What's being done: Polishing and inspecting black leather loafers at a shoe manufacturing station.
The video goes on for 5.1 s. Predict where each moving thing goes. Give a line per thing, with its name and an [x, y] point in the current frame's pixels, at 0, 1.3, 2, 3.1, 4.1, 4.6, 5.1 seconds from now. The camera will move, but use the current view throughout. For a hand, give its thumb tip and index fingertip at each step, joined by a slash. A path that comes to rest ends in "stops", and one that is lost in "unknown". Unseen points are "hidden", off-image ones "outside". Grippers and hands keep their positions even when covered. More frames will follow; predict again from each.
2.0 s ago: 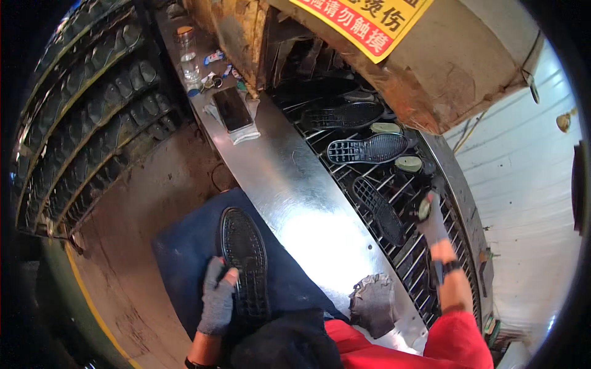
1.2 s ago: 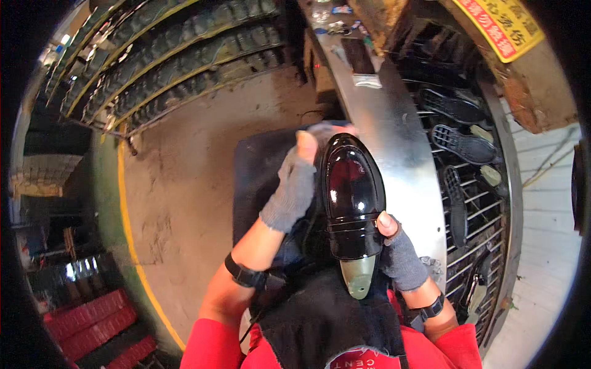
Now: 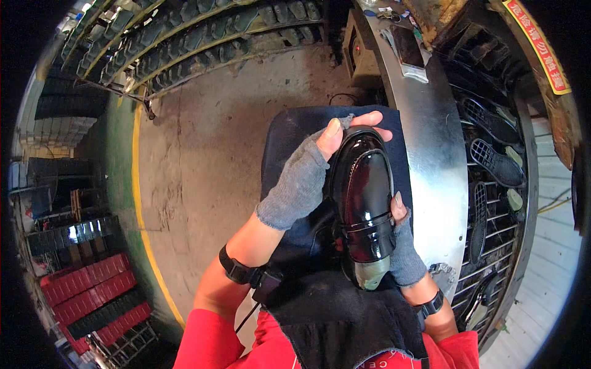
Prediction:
glossy black loafer on green last: [366, 208] [384, 224] [405, 201] [383, 236] [344, 197] [331, 197] [355, 180]
black rubber shoe sole: [336, 196] [382, 185] [383, 189] [341, 232] [385, 171] [376, 163] [360, 104]
left hand: [329, 113]/[375, 115] [280, 282]/[328, 169] [383, 198]/[378, 166] [345, 158]/[365, 192] [294, 150]/[345, 154] [273, 163]/[332, 160] [343, 189]/[328, 136]
right hand: [397, 188]/[358, 191] [450, 199]/[423, 192] [377, 236]/[395, 178] [377, 252]/[382, 198] [375, 213]/[387, 204] [347, 236]/[366, 156] [383, 182]/[371, 146]

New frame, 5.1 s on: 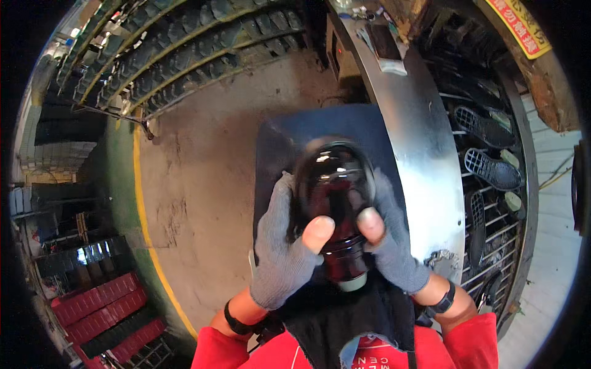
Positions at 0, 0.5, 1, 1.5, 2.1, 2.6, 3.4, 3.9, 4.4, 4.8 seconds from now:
glossy black loafer on green last: [337, 210] [354, 217] [347, 157] [415, 182] [498, 289] [498, 289] hidden hidden hidden hidden
black rubber shoe sole: [334, 143] [322, 225] [324, 154] [400, 169] [488, 285] hidden hidden hidden hidden hidden
glossy black loafer on green last: [513, 203] [513, 203] [513, 203] [513, 203] [513, 203] [513, 203] [501, 223] [459, 223] [383, 230] [413, 221]
black rubber shoe sole: [477, 227] [477, 227] [477, 227] [477, 227] [477, 227] [360, 182] [341, 188] [355, 196] [341, 206] [348, 192]
black rubber shoe sole: [492, 170] [492, 170] [492, 170] [492, 170] [492, 170] [501, 197] [476, 226] stops
left hand: [324, 224]/[312, 166] [340, 157]/[337, 124] [319, 170]/[322, 154] [319, 175]/[345, 175] [321, 174]/[333, 176] [368, 191]/[370, 185] [341, 201]/[345, 195] [388, 172]/[393, 150] [322, 148]/[364, 132] [354, 139]/[356, 131]
right hand: [366, 207]/[356, 168] [375, 242]/[357, 221] [356, 170]/[345, 162] [433, 188]/[403, 179] [466, 253]/[488, 236] [475, 218]/[488, 191] [512, 217]/[506, 216] [463, 246]/[450, 233] [411, 221]/[368, 218] [448, 215]/[388, 212]

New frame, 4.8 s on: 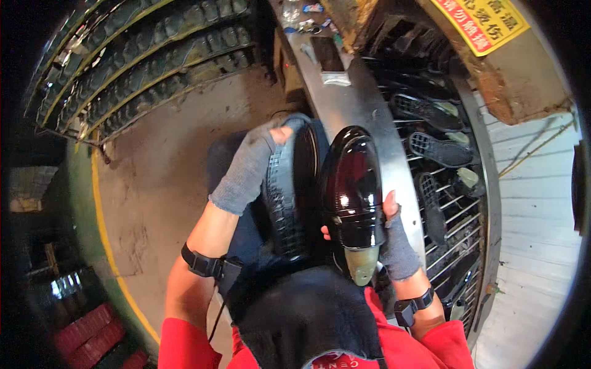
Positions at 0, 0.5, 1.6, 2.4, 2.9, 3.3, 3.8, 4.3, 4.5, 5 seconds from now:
glossy black loafer on green last: [355, 201] [292, 208] [261, 234] [332, 184] [312, 209] [321, 253] [321, 272] [313, 181] [267, 123] [266, 193]
black rubber shoe sole: [294, 189] [271, 204] [253, 194] [316, 178] [288, 217] [307, 273] [323, 286] [317, 221] [301, 148] [308, 192]
left hand: [287, 134]/[291, 128] [237, 132]/[282, 123] [247, 262]/[214, 161] [301, 174]/[305, 154] [294, 225]/[284, 181] [286, 209]/[301, 225] [280, 218]/[299, 233] [238, 166]/[269, 176] [249, 139]/[259, 138] [221, 157]/[272, 157]
right hand: [390, 190]/[333, 201] [322, 193]/[296, 201] [311, 230]/[287, 224] [327, 222]/[325, 169] [303, 251]/[304, 181] [316, 297]/[323, 227] [325, 311]/[315, 241] [357, 130]/[304, 160] [268, 308]/[268, 241] [298, 202]/[314, 197]

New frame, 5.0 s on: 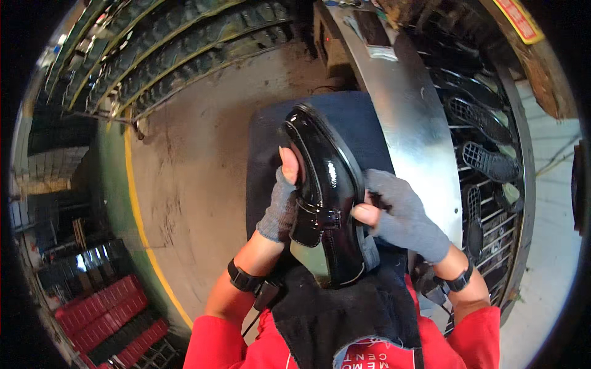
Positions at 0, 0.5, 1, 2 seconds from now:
glossy black loafer on green last: [323, 198] [325, 203] [317, 201] [356, 197]
black rubber shoe sole: [357, 184] [360, 190] [354, 189] [325, 206]
left hand: [272, 148]/[327, 148] [279, 150]/[323, 151] [265, 153]/[316, 151] [335, 89]/[358, 101]
right hand: [356, 209]/[372, 203] [358, 200]/[359, 200] [356, 236]/[356, 220] [395, 168]/[346, 173]

